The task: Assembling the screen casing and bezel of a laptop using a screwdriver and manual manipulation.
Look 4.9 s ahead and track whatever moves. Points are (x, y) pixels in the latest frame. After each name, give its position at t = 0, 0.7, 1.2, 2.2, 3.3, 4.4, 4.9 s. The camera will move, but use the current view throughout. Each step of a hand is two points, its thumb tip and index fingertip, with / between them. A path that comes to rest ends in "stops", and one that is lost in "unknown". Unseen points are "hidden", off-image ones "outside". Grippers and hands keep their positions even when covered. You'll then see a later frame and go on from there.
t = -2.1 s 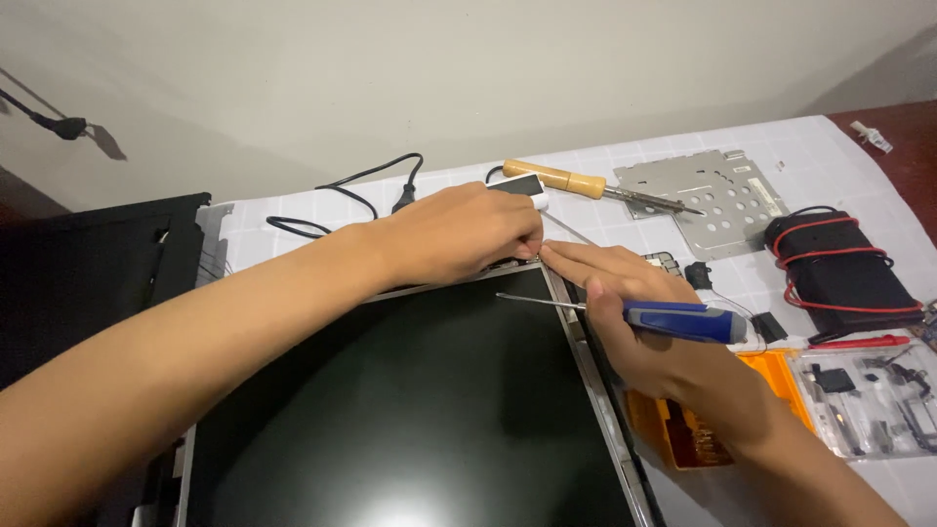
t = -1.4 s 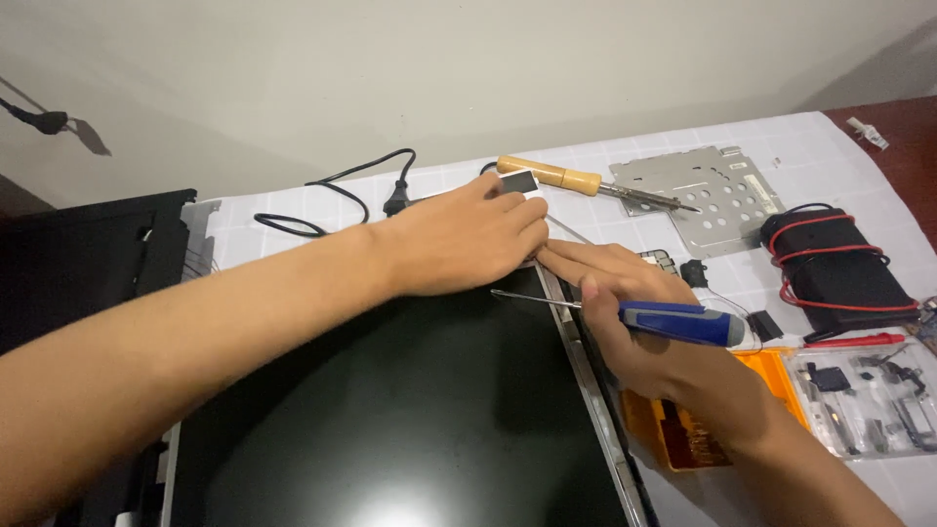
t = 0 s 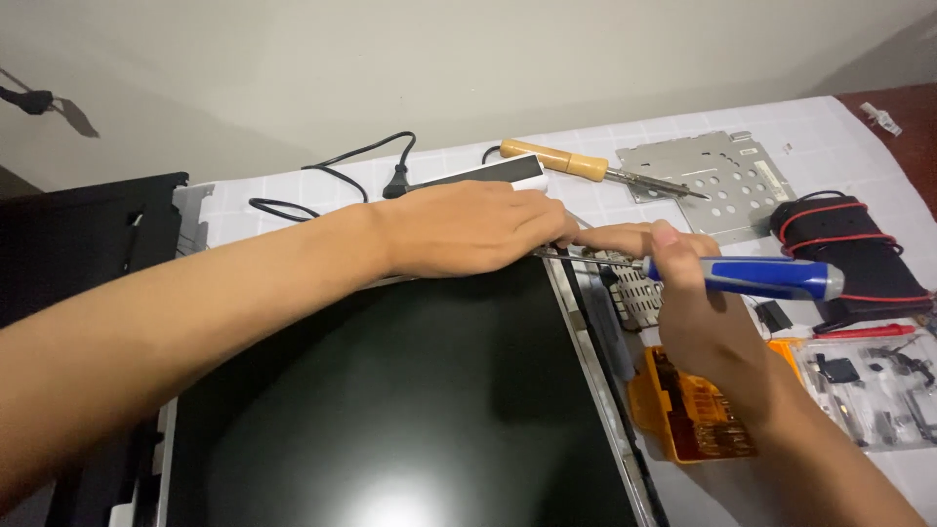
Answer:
blue and grey screwdriver: (706, 272) (739, 254) (732, 254) stops
left hand: (539, 241)/(544, 250) (518, 233)/(519, 243) (507, 230)/(516, 244) (542, 211)/(531, 218) (540, 228)/(539, 242) (506, 226)/(515, 237) (492, 227)/(506, 232)
right hand: (656, 230)/(572, 237) (705, 206)/(598, 222) (697, 201)/(593, 221) (700, 198)/(600, 223) stops

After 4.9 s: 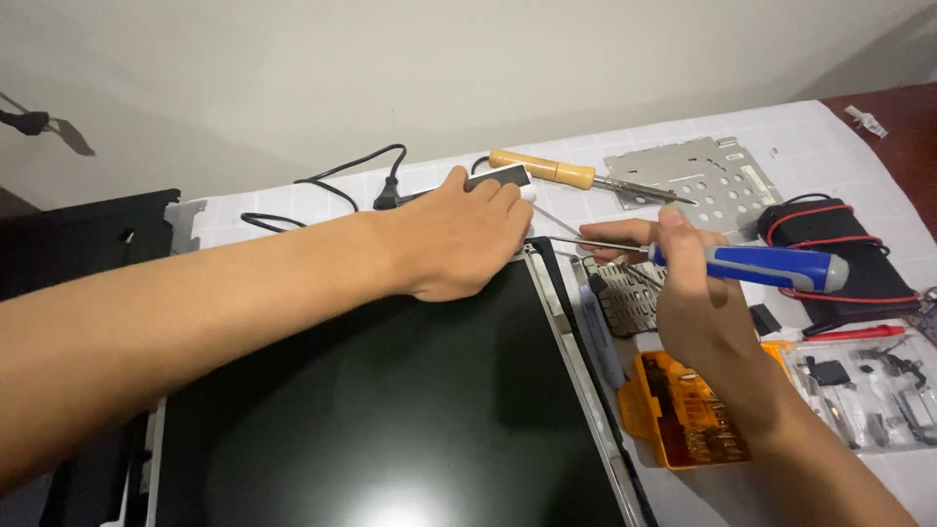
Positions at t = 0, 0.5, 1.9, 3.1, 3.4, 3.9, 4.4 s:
blue and grey screwdriver: (710, 261) (710, 260) (717, 260) (732, 257) (727, 255) (733, 252) (740, 248)
left hand: (480, 236)/(494, 241) (524, 238)/(505, 231) (506, 231)/(520, 245) (487, 239)/(516, 251) (526, 237)/(513, 262) (502, 242)/(521, 250) (528, 245)/(518, 263)
right hand: (676, 206)/(585, 232) (677, 212)/(586, 235) (678, 208)/(589, 235) (695, 206)/(614, 219) (696, 209)/(596, 238) (706, 204)/(608, 225) (709, 201)/(603, 226)

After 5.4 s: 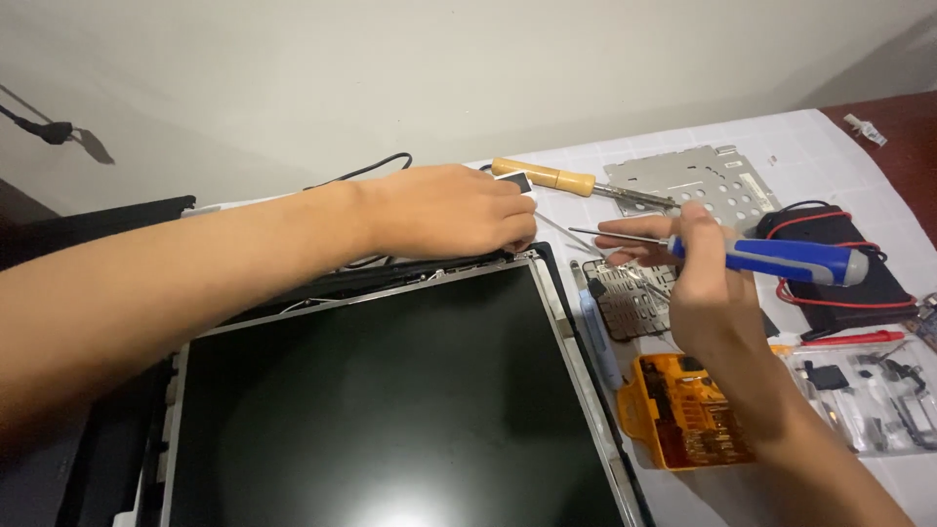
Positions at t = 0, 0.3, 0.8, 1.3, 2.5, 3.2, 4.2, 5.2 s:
blue and grey screwdriver: (729, 253) (731, 253) (731, 254) (733, 249) (729, 251) (732, 250) (734, 249) (541, 138)
left hand: (512, 242)/(504, 239) (507, 231)/(501, 233) (523, 237)/(512, 233) (525, 238)/(512, 235) (532, 258)/(514, 239) (490, 234)/(530, 248) (531, 253)/(525, 268) (527, 214)/(531, 196)
right hand: (697, 203)/(603, 233) (699, 202)/(606, 233) (698, 204)/(601, 233) (700, 200)/(605, 229) (693, 205)/(600, 237) (700, 200)/(604, 237) (700, 203)/(609, 231) (508, 156)/(521, 132)

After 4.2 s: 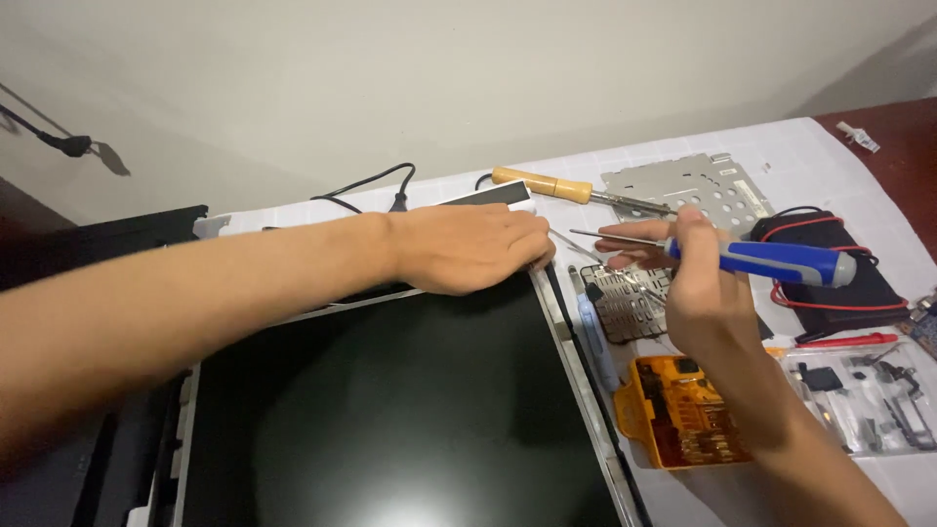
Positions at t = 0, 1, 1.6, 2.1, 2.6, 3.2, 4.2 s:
blue and grey screwdriver: (723, 253) (538, 149) (529, 159) (526, 165) (513, 166) (519, 165) (468, 153)
left hand: (530, 259)/(525, 274) (525, 221)/(529, 205) (528, 229)/(527, 216) (538, 236)/(530, 215) (530, 246)/(518, 229) (532, 235)/(528, 222) (503, 203)/(488, 199)
right hand: (689, 210)/(604, 238) (506, 167)/(519, 144) (509, 176)/(532, 148) (504, 184)/(503, 136) (500, 187)/(500, 154) (520, 177)/(500, 144) (526, 235)/(518, 227)

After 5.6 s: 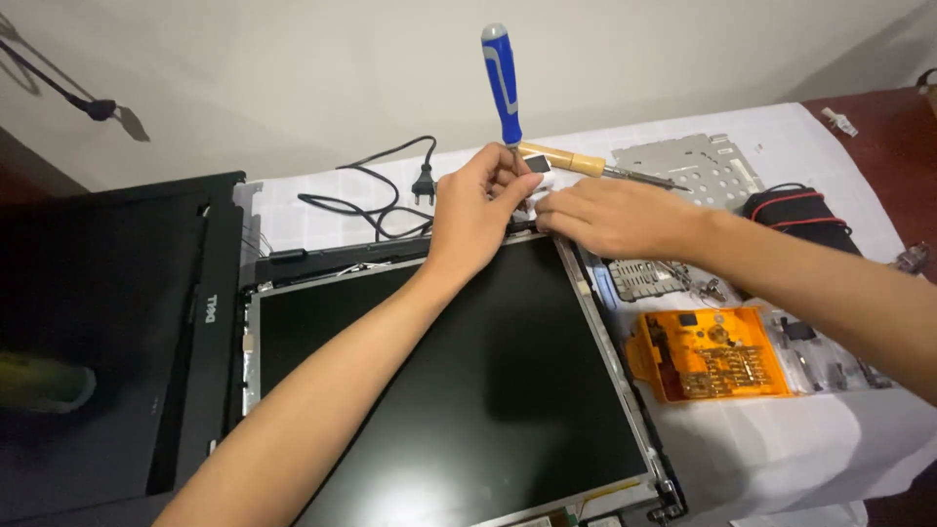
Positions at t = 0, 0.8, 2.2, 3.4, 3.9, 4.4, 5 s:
blue and grey screwdriver: (511, 130) (513, 132) (515, 132) (707, 138) (728, 133) stops
left hand: (537, 176)/(526, 177) (539, 176)/(530, 178) (534, 181)/(526, 178) (542, 218)/(548, 213) (545, 231)/(548, 224) (546, 228)/(554, 224) (544, 239)/(548, 214)
right hand: (569, 218)/(546, 215) (555, 227)/(555, 229) (553, 214)/(565, 211) (688, 95)/(636, 160) (716, 89)/(665, 154) (707, 91)/(657, 159) (710, 98)/(667, 148)

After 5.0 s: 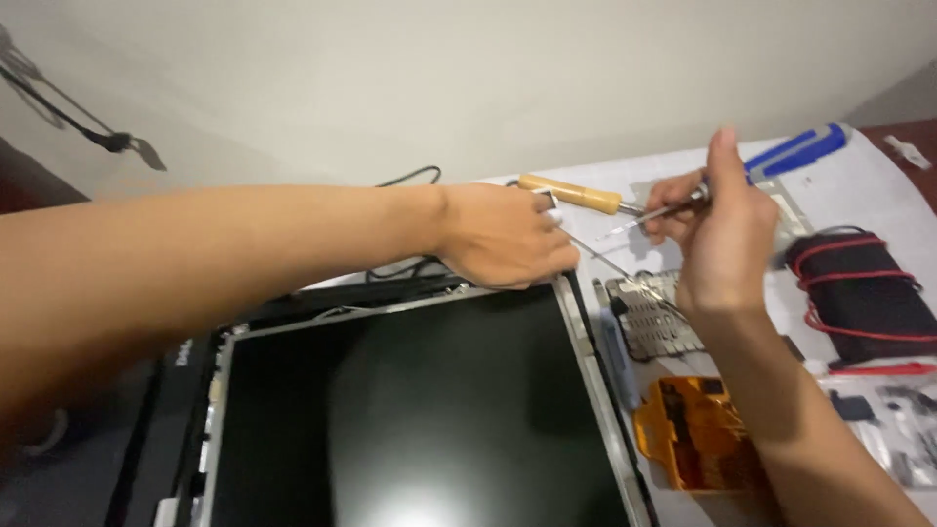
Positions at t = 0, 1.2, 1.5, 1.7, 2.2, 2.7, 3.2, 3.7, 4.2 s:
blue and grey screwdriver: (744, 176) (742, 178) (741, 177) (742, 176) (742, 177) (736, 177) (740, 177) (736, 177) (723, 180)
left hand: (539, 284)/(545, 255) (548, 257)/(539, 255) (528, 262)/(529, 255) (529, 254)/(527, 255) (550, 254)/(553, 255) (556, 258)/(528, 284) (545, 267)/(546, 277) (548, 265)/(547, 272) (537, 258)/(524, 261)
right hand: (728, 134)/(678, 190) (731, 133)/(674, 201) (731, 131)/(674, 200) (731, 131)/(674, 200) (733, 132)/(674, 200) (728, 132)/(671, 199) (728, 132)/(668, 201) (725, 132)/(667, 198) (711, 141)/(666, 211)

